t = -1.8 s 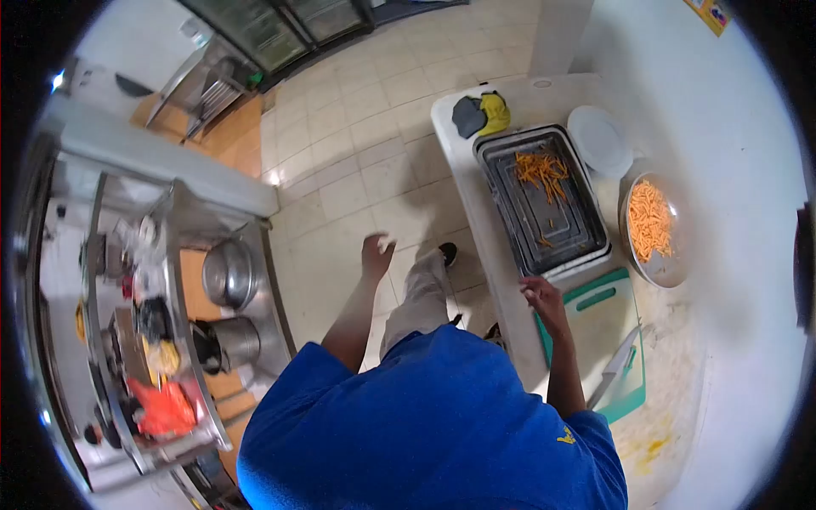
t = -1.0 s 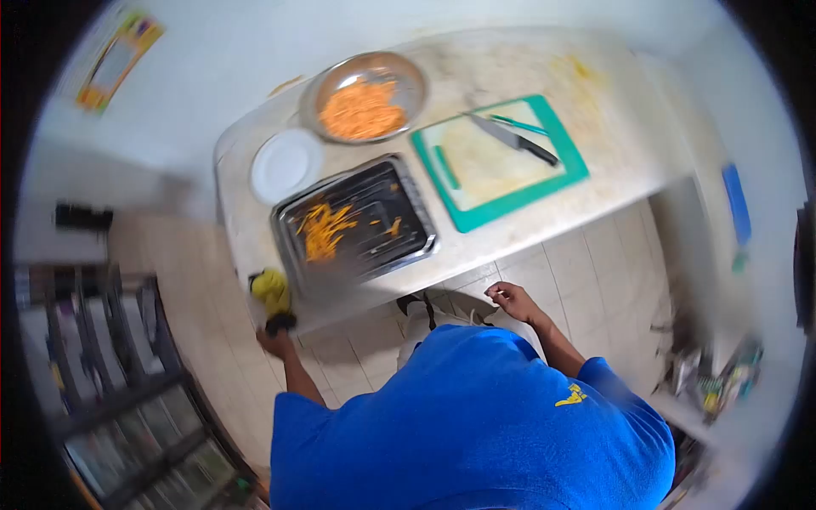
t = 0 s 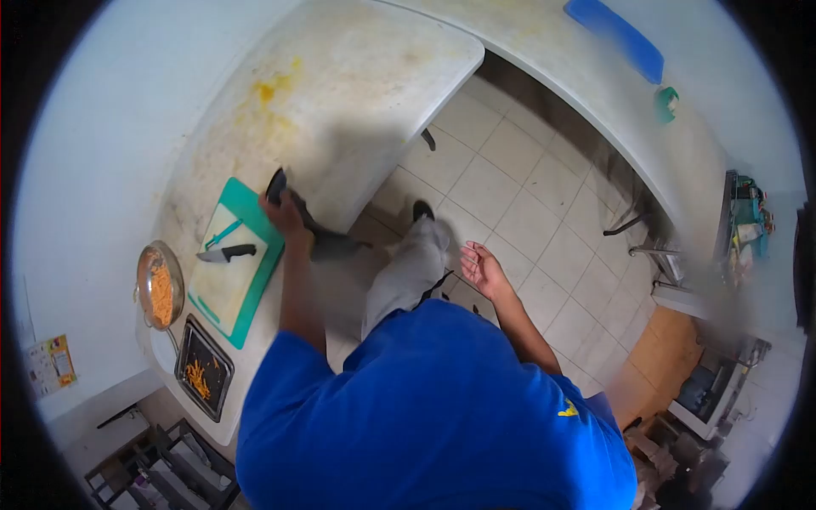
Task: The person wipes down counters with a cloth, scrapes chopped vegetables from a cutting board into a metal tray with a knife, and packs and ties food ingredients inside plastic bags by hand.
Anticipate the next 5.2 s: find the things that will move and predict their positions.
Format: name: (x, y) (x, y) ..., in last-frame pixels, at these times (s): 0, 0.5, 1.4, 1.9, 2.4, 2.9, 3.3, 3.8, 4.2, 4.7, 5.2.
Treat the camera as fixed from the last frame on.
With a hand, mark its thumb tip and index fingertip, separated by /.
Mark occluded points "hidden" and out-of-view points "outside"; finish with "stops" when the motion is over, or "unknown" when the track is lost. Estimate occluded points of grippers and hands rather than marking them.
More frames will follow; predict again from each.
grey and yellow cloth: (288, 201) (540, 129) (532, 16) outside outside outside outside outside outside outside (381, 20)
left hand: (283, 188)/(271, 188) (536, 118)/(535, 113) outside outside outside outside outside outside outside (457, 130)/(451, 138) (492, 220)/(488, 220)
right hand: (476, 245)/(467, 243) (554, 187)/(548, 182) (547, 14)/(551, 16) outside outside outside outside outside outside outside (396, 29)/(389, 21)

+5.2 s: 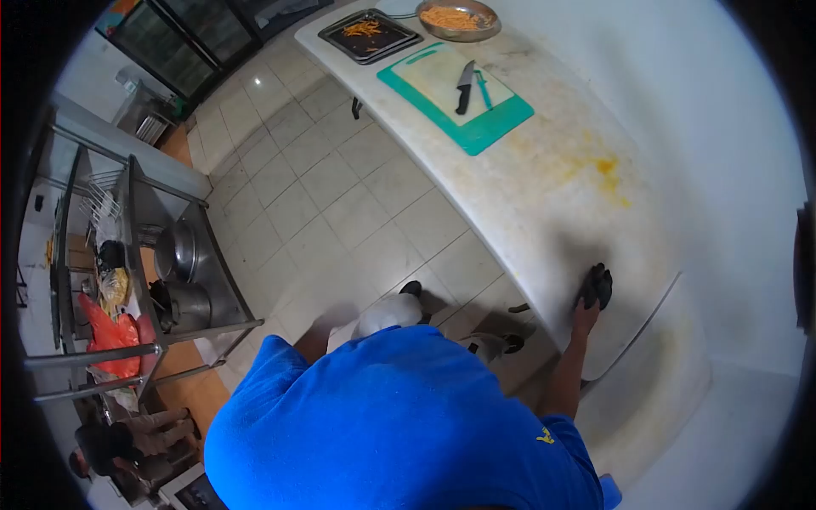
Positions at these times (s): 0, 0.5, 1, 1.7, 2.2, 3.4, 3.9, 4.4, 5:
grey and yellow cloth: (595, 286) (573, 278) (568, 287) stops
left hand: (353, 309)/(357, 308) (286, 337)/(287, 338) (252, 398)/(254, 399) (215, 328)/(219, 331) (224, 355)/(226, 352) (192, 397)/(194, 394) (176, 409)/(178, 407) (157, 402)/(159, 401) (145, 379)/(146, 378)
right hand: (579, 298)/(594, 296) (549, 287)/(564, 275) (465, 358)/(469, 356) (303, 366)/(310, 363) (351, 398)/(356, 397) (236, 414)/(240, 410) (265, 472)/(268, 471) (176, 421)/(179, 419) (162, 433)/(166, 434)

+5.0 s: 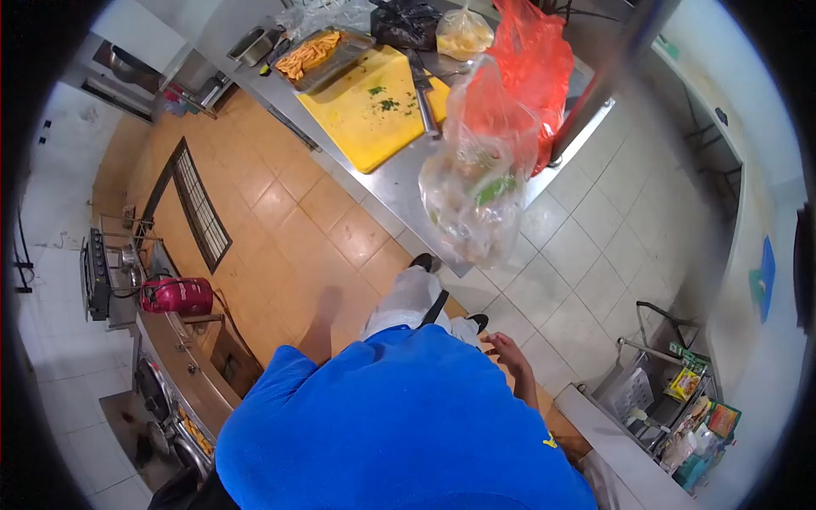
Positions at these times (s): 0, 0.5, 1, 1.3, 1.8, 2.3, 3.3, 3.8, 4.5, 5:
long steel-handled knife: (422, 96) (422, 96) (422, 96) (422, 96) (422, 96) (425, 86) (408, 118) (400, 134) (408, 166) (409, 135)
metal tray of orange vegetable sticks: (324, 59) (324, 59) (324, 59) (320, 63) (316, 69) (299, 81) (290, 80) (288, 78) (280, 70) (280, 70)
left hand: (340, 290)/(339, 289) (278, 113)/(282, 115) (292, 77)/(292, 87) (292, 77)/(293, 85) (281, 82)/(283, 85) (260, 84)/(264, 86) (256, 74)/(257, 78) (251, 70)/(246, 68) (451, 83)/(449, 79) (360, 50)/(360, 42)
right hand: (490, 335)/(486, 342) (371, 216)/(364, 220) (393, 160)/(405, 165) (400, 157)/(408, 163) (402, 140)/(426, 137) (422, 116)/(435, 107) (388, 157)/(406, 146) (377, 174)/(397, 159) (366, 206)/(390, 201) (382, 175)/(403, 159)

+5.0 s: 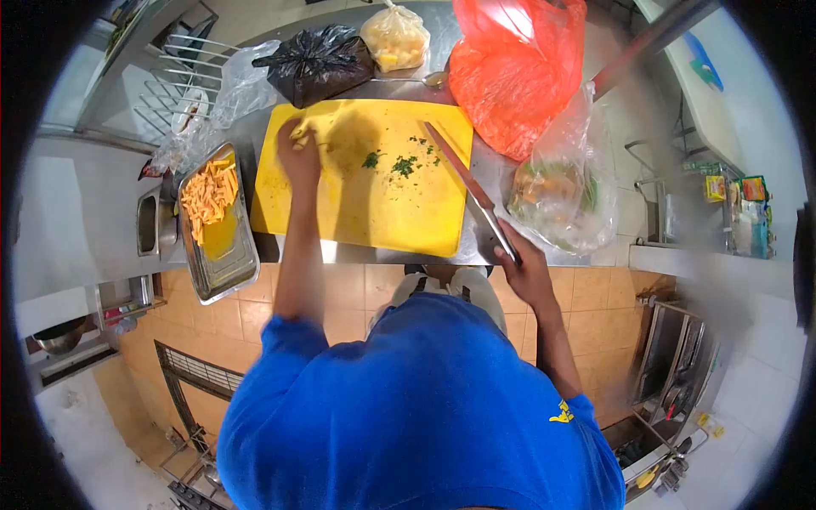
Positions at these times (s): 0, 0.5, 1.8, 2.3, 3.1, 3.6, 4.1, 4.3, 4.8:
yellow cutting board: (365, 173) (370, 172) (371, 178) (358, 189) (347, 238) (372, 279) (416, 297) (430, 294) (515, 276)
long steel-handled knife: (474, 189) (483, 182) (484, 167) (471, 150) (468, 128) (470, 163) (532, 183) (591, 192) (682, 295)
left hand: (310, 129)/(300, 120) (277, 160)/(259, 165) (269, 169)/(260, 187) (249, 194)/(258, 207) (245, 297)/(256, 284) (279, 357)/(289, 345) (302, 379)/(314, 365) (296, 363)/(307, 346) (365, 272)/(383, 256)
right hand: (498, 251)/(504, 221) (475, 217)/(477, 217) (480, 193)/(476, 196) (477, 192)/(473, 197) (477, 197)/(471, 199) (499, 238)/(502, 245) (567, 288)/(561, 271) (602, 296)/(592, 283) (650, 342)/(638, 339)

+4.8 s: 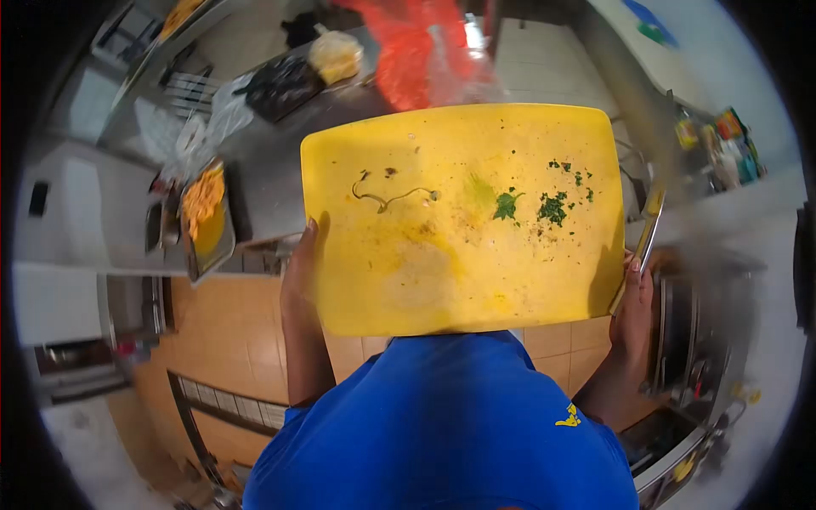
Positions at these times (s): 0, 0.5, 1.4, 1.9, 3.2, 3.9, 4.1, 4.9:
yellow cutting board: (464, 219) (451, 211) (456, 217) (474, 200) (489, 131) (443, 15) outside outside
long steel-handled knife: (657, 201) (643, 232) (654, 199) (657, 240) (617, 148) (530, 10) outside outside
left hand: (314, 222)/(335, 215) (348, 197)/(358, 194) (347, 216)/(369, 212) (371, 183)/(394, 180) (403, 116)/(410, 124) (385, 12)/(387, 19) (373, 2)/(375, 9) outside
right hand: (635, 263)/(622, 266) (621, 268)/(609, 266) (619, 269)/(616, 266) (608, 289)/(604, 299) (593, 176)/(590, 189) (525, 24)/(525, 35) outside outside

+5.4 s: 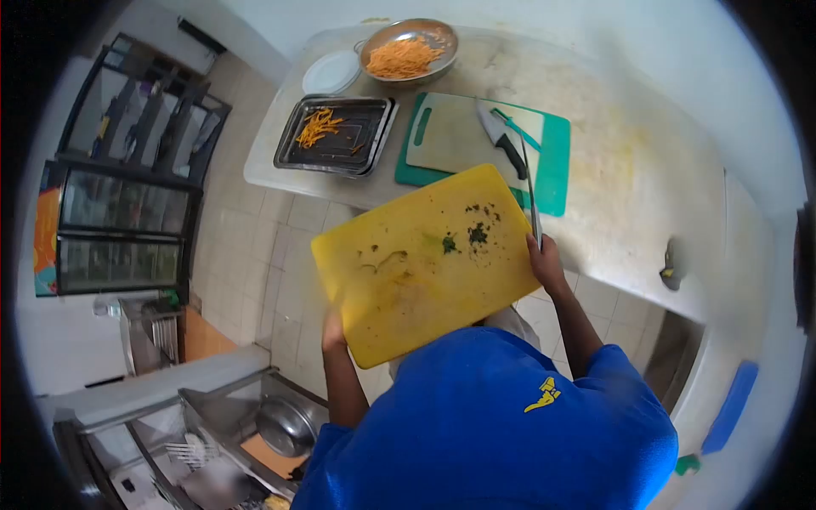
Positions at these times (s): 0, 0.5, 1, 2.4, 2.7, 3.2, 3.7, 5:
yellow cutting board: (427, 263) (384, 177) (379, 163) (404, 182) (402, 186) (402, 186) (406, 188) (386, 188)
long steel-handled knife: (532, 198) (463, 118) (461, 124) (533, 93) (569, 110) (546, 101) (606, 125) (591, 142)
black-handled knife: (501, 138) (501, 138) (501, 138) (525, 119) (569, 139) (595, 173) (582, 145) (582, 145)
green peeler: (516, 129) (516, 129) (516, 129) (559, 121) (565, 124) (587, 148) (593, 151) (593, 151)
left hand: (339, 289)/(351, 281) (309, 193)/(327, 193) (309, 159)/(324, 161) (321, 194)/(335, 198) (320, 199)/(332, 204) (317, 201)/(327, 203) (330, 209)/(332, 210) (325, 198)/(329, 197)
right hand: (529, 236)/(532, 246) (480, 160)/(489, 169) (475, 170)/(483, 182) (559, 143)/(563, 132) (587, 163)/(599, 161) (566, 151)/(576, 148) (602, 165)/(614, 175) (486, 174)/(491, 191)

